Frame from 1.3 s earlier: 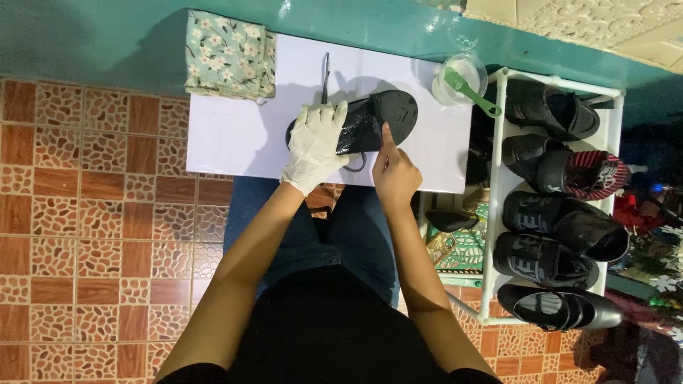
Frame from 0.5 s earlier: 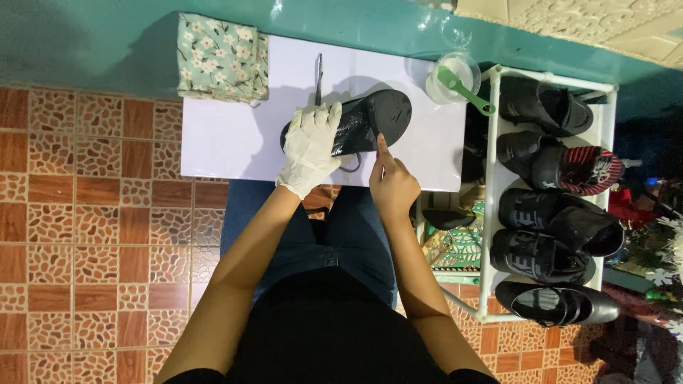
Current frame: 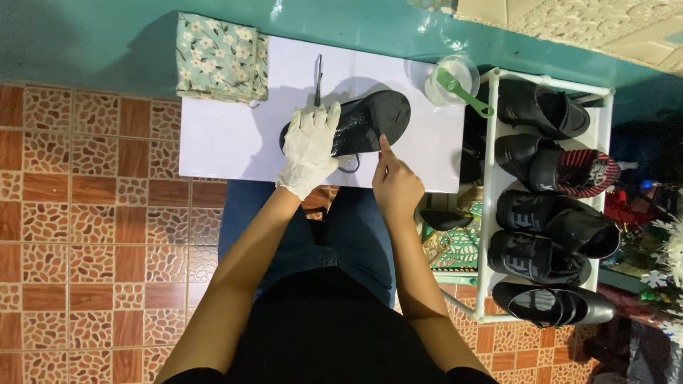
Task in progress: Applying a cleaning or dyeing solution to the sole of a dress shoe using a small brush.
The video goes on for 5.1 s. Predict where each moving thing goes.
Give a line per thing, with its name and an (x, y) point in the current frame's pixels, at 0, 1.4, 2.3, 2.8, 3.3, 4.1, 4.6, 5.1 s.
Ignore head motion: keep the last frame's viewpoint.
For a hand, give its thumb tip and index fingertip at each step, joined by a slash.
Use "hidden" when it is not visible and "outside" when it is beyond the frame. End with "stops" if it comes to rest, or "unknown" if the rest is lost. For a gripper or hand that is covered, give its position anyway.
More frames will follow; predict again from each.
small black brush: (382, 138) (382, 115) (390, 105) (427, 126) (453, 93) (522, 75) (393, 144) (390, 107)
left hand: (335, 163)/(335, 104) (337, 164)/(335, 106) (343, 161)/(336, 104) stops
right hand: (385, 158)/(383, 139) (385, 139)/(382, 115) (392, 131)/(391, 106) (423, 150)/(428, 129) (447, 111)/(452, 92) (500, 112)/(527, 84) (394, 170)/(392, 147) (393, 134)/(391, 109)

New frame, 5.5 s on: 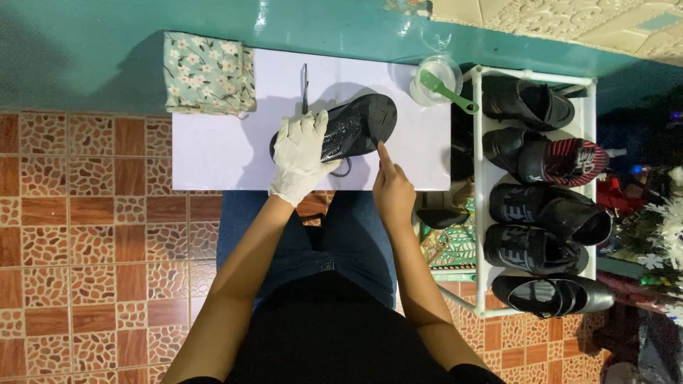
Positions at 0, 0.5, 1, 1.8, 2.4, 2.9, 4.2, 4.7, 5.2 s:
small black brush: (380, 143) (386, 108) (385, 153) (389, 131) (389, 107) (393, 145) (396, 120) (399, 127) (399, 142)
right hand: (382, 168)/(380, 146) (388, 135)/(387, 110) (391, 178)/(387, 155) (396, 154)/(390, 131) (396, 131)/(391, 107) (401, 168)/(396, 146) (400, 137)/(397, 119) (403, 145)/(401, 125) (404, 160)/(401, 142)

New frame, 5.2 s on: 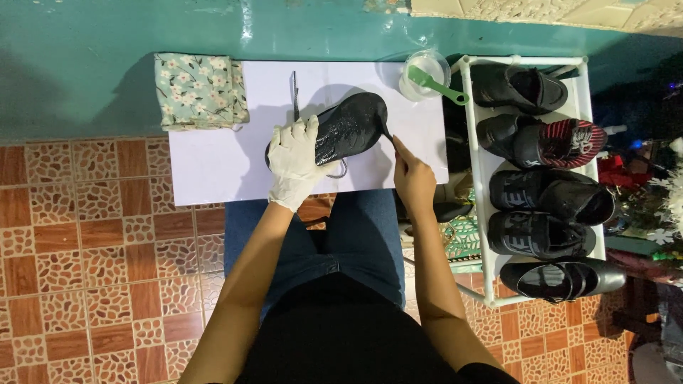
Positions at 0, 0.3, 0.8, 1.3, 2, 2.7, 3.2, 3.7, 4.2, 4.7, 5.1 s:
small black brush: (392, 139) (394, 121) (396, 149) (397, 118) (391, 109) (387, 110) (372, 108) (373, 110) (400, 138) (399, 123) (395, 132)
right hand: (398, 157)/(394, 139) (400, 137)/(395, 120) (403, 166)/(399, 149) (403, 134)/(400, 118) (397, 122)/(392, 107) (390, 125)/(387, 110) (383, 126)/(374, 109) (383, 130)/(375, 113) (404, 154)/(399, 136) (403, 140)/(400, 120) (403, 150)/(397, 133)

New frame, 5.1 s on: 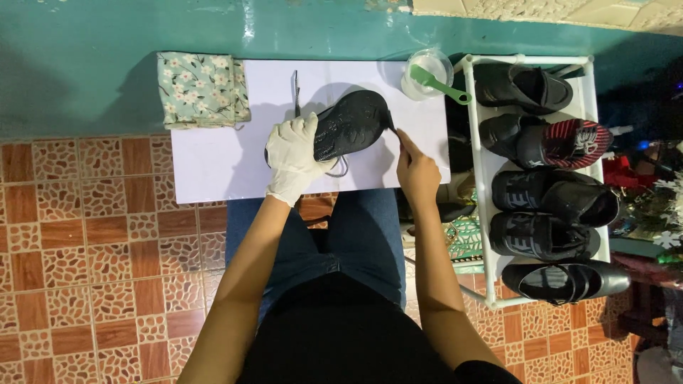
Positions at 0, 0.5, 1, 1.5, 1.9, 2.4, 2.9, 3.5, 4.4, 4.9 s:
black lace-up shoe: (330, 130) (332, 127) (330, 121) (328, 121) (326, 119) (325, 120) (326, 120) (326, 118) stops
small black brush: (396, 131) (427, 84) (475, 49) (449, 74) (384, 130) (390, 127) (399, 126) (389, 134) (385, 132) (358, 136)
left hand: (330, 165)/(313, 115) (332, 161)/(311, 116) (332, 153)/(308, 116) (332, 148)/(307, 114) (328, 139)/(306, 110) (323, 142)/(303, 112) (321, 140)/(302, 112) (320, 140)/(300, 109) (329, 136)/(312, 113) (324, 134)/(304, 109)
right hand: (404, 149)/(399, 133) (429, 104)/(426, 82) (480, 84)/(483, 52) (453, 100)/(451, 95) (393, 138)/(387, 139) (395, 134)/(392, 140) (406, 134)/(401, 143) (396, 141)/(390, 152) (393, 142)/(385, 156) (366, 143)/(361, 154)

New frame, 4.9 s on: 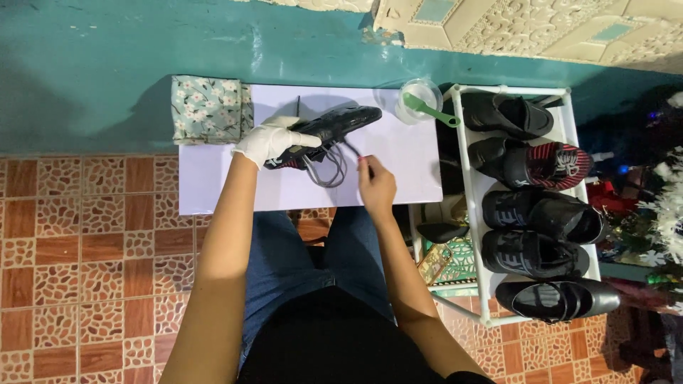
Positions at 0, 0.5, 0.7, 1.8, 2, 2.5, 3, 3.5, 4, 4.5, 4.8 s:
black lace-up shoe: (322, 132) (307, 124) (313, 132) (312, 135) (311, 134) (312, 133) (311, 133) (311, 133) (313, 135) stops
small black brush: (355, 153) (353, 136) (339, 151) (344, 151) (348, 149) (348, 150) (358, 146) (366, 140) (331, 162) (333, 159) (340, 160)
left hand: (324, 148)/(306, 127) (302, 153)/(282, 123) (299, 151)/(282, 129) (296, 150)/(285, 129) (295, 148)/(284, 126) (293, 151)/(284, 128) (294, 149)/(284, 126) (297, 150)/(286, 128) (295, 154)/(288, 131) (298, 154)/(294, 134) (299, 156)/(296, 136)
right hand: (363, 159)/(358, 169) (362, 155)/(359, 147) (346, 164)/(343, 142) (355, 170)/(345, 153) (356, 169)/(348, 151) (359, 171)/(351, 151) (367, 165)/(361, 143) (372, 155)/(371, 134) (343, 182)/(333, 161) (344, 181)/(334, 157) (354, 183)/(343, 159)

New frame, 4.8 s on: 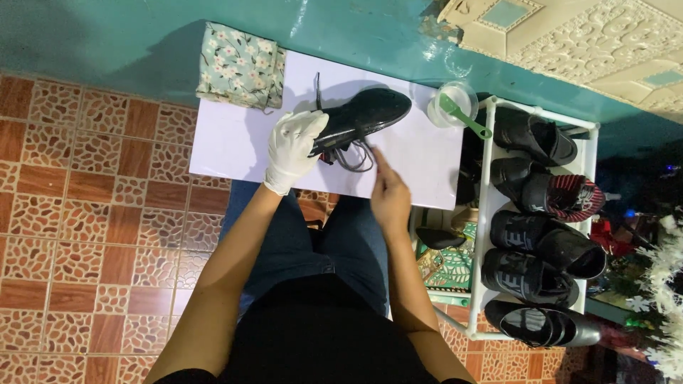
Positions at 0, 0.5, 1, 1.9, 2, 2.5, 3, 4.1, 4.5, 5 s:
black lace-up shoe: (350, 122) (351, 125) (354, 130) stops
small black brush: (370, 149) (385, 152) (400, 153) (382, 161) (373, 169) (379, 160) (376, 169) (387, 173) (387, 172) (395, 171)
left hand: (326, 136)/(329, 115) (327, 139)/(339, 121) (346, 166)/(342, 133) (343, 164)/(339, 122) (343, 162)/(340, 124) (341, 165)/(341, 130) (340, 168)/(342, 133) (353, 164)/(343, 105) (356, 163)/(347, 106) (349, 164)/(348, 111)
right hand: (379, 176)/(374, 149) (393, 176)/(387, 152) (409, 177)/(403, 155) (394, 179)/(387, 165) (387, 185)/(377, 170) (395, 175)/(386, 164) (389, 179)/(381, 170) (394, 187)/(393, 183) (393, 193)/(393, 174) (399, 192)/(400, 178)

